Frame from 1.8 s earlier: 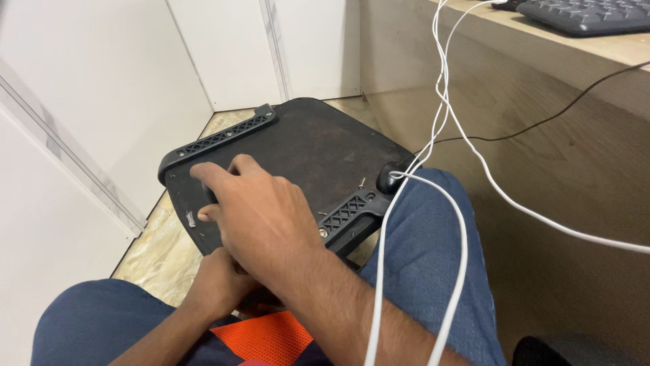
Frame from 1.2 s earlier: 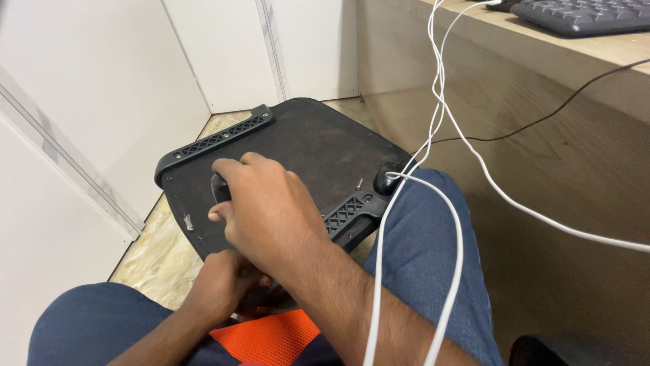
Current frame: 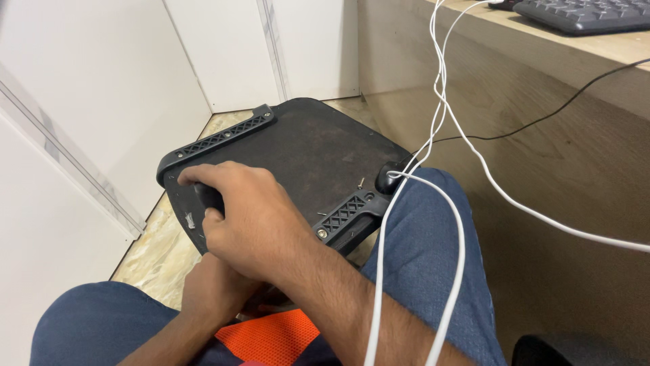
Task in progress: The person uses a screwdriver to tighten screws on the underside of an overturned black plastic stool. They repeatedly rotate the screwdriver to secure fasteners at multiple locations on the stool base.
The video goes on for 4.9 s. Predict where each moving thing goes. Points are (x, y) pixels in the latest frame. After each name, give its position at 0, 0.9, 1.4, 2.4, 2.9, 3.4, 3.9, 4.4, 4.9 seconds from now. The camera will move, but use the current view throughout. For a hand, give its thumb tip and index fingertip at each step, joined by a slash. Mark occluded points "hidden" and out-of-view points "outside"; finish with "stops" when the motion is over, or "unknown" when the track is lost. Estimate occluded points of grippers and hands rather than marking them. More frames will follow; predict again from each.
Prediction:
black-handled screwdriver: (209, 199) (206, 200) (206, 201) (206, 197) (208, 198) (208, 200) (198, 206) (203, 201) (199, 199)
left hand: (267, 266)/(256, 275) (268, 272)/(262, 286) (269, 268)/(262, 259) (269, 274)/(260, 289) (267, 271)/(263, 270) (267, 275)/(263, 289) (263, 270)/(265, 270) (265, 281)/(259, 287) (265, 285)/(261, 284)
right hand: (212, 213)/(183, 178) (210, 215)/(191, 181) (213, 217)/(189, 178) (206, 215)/(198, 175) (210, 218)/(203, 181) (204, 220)/(202, 185) (218, 226)/(180, 188) (228, 228)/(191, 186) (208, 220)/(195, 181)

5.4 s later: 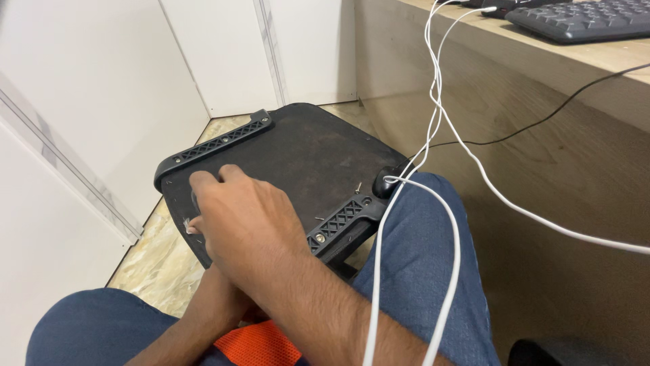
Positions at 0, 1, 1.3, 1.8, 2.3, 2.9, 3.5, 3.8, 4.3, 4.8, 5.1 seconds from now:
black-handled screwdriver: (196, 202) (196, 206) (197, 208) (202, 204) (202, 201) (194, 206) (188, 206) (191, 207) (201, 211) (220, 200) (231, 195)
left hand: (258, 299)/(262, 281) (263, 284)/(260, 285) (268, 287)/(269, 280) (266, 281)/(268, 293) (256, 284)/(268, 284) (265, 255)/(276, 278) (264, 264)/(272, 280) (263, 262)/(272, 280) (267, 268)/(273, 277) (265, 279)/(279, 282) (260, 276)/(276, 274)
right hand: (193, 229)/(209, 201) (223, 236)/(212, 205) (205, 226)/(191, 183) (206, 220)/(178, 193) (219, 223)/(200, 192) (211, 227)/(181, 180) (187, 231)/(204, 209) (213, 241)/(186, 195) (229, 232)/(177, 197) (222, 216)/(198, 185) (232, 214)/(215, 182)

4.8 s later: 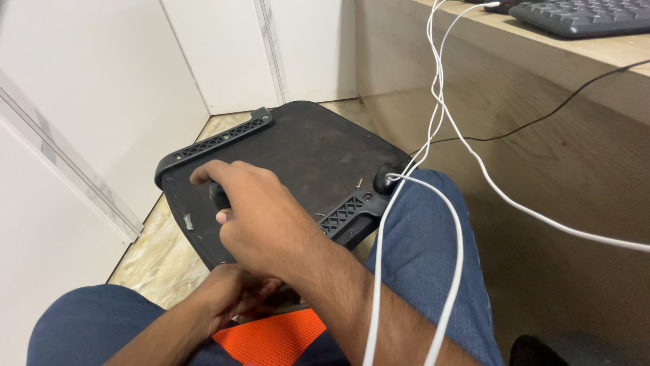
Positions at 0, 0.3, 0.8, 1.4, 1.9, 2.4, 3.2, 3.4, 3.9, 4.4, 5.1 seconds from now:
black-handled screwdriver: (219, 197) (231, 192) (210, 198) (202, 202) hidden hidden (203, 202) (189, 208) (201, 202) (193, 212) (229, 192)
left hand: (265, 278)/(279, 280) (260, 274)/(276, 272) (257, 269)/(270, 279) (262, 253)/(274, 277) (262, 252)/(272, 273) (259, 268)/(271, 275) (260, 270)/(271, 277) (262, 261)/(275, 276) (256, 251)/(273, 269) (271, 226)/(292, 253) (261, 272)/(267, 289)
right hand: (221, 213)/(197, 182) (231, 212)/(215, 180) (219, 227)/(212, 193) (215, 231)/(192, 186) (221, 231)/(201, 191) (235, 230)/(199, 192) (228, 232)/(195, 193) (220, 245)/(190, 204) (223, 232)/(206, 197) (224, 233)/(175, 214) (225, 214)/(231, 166)

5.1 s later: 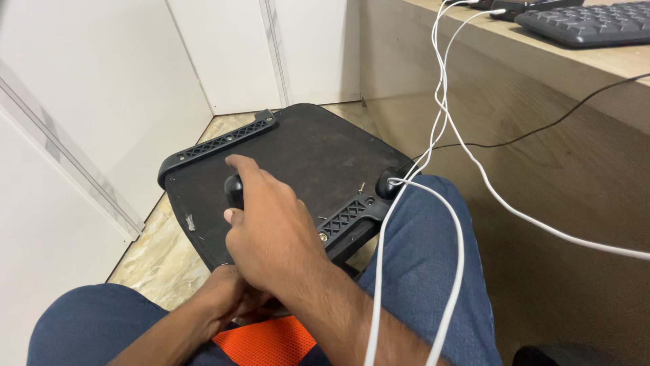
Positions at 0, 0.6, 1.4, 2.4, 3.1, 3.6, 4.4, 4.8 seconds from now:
black-handled screwdriver: (235, 193) (298, 187) (305, 196) (287, 203) (265, 208) (259, 205) (268, 198) (271, 196)
left hand: (263, 273)/(269, 291) (235, 269)/(209, 258) (261, 273)/(262, 280) (263, 261)/(265, 275) (263, 261)/(270, 279) (265, 270)/(268, 285) (268, 268)/(270, 287) (271, 262)/(272, 287)
right hand: (230, 215)/(236, 167) (278, 176)/(304, 154) (285, 176)/(318, 166) (284, 198)/(282, 157) (264, 213)/(244, 177) (251, 211)/(228, 178) (260, 200)/(247, 163) (265, 198)/(253, 162)

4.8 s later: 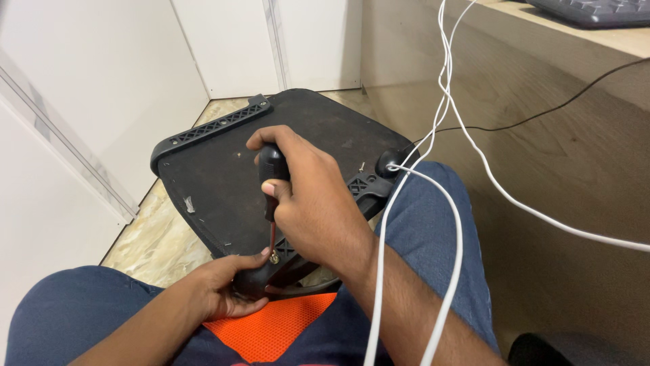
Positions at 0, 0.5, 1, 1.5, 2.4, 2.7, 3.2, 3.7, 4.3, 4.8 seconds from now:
black-handled screwdriver: (272, 181) (291, 182) (306, 178) (304, 181) (287, 184) (270, 179) (265, 176) (262, 172) (240, 176) (247, 174)
left hand: (269, 250)/(270, 275) (272, 252)/(273, 273) (266, 257)/(264, 270) (261, 254)/(260, 266) (267, 246)/(266, 266) (267, 247)/(268, 265) (267, 249)/(265, 271) (264, 253)/(272, 267) (267, 257)/(272, 273) (267, 256)/(278, 272)
right hand: (266, 183)/(254, 146) (286, 180)/(279, 145) (307, 174)/(302, 142) (303, 180)/(297, 148) (282, 185)/(273, 153) (253, 184)/(249, 151) (255, 181)/(250, 147) (238, 178)/(262, 134) (243, 184)/(217, 143) (231, 189)/(235, 149)

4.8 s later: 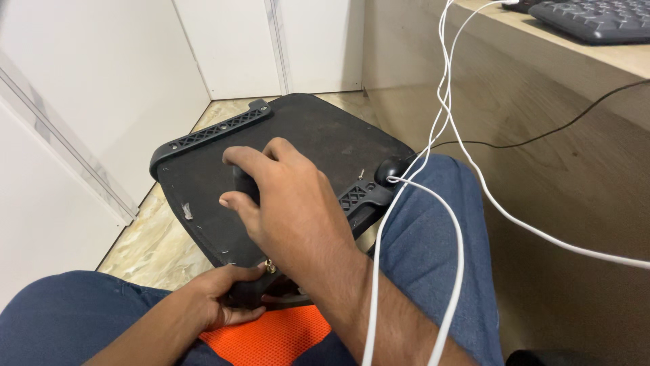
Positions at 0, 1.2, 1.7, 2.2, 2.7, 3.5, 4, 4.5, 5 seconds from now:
black-handled screwdriver: (245, 187) (256, 188) (265, 193) (247, 189) (290, 175) (269, 164) (288, 164) (292, 171) (300, 179)
black wired computer mouse: (389, 173) (389, 173) (389, 173) (389, 173) (389, 173) (414, 137) (423, 126) (403, 137) (419, 208)
left hand: (264, 264)/(274, 280) (264, 269)/(272, 282) (266, 267)/(271, 281) (267, 268)/(272, 283) (254, 230)/(248, 203) (250, 213)/(267, 226) (258, 208)/(279, 223) (260, 214)/(279, 229) (268, 224)/(286, 238)
right hand: (228, 203)/(233, 161) (244, 191)/(228, 155) (238, 196)/(249, 154) (242, 204)/(239, 165) (277, 156)/(304, 145) (372, 158)/(398, 126) (380, 138)/(409, 116) (391, 144)/(399, 128) (426, 205)/(413, 195)

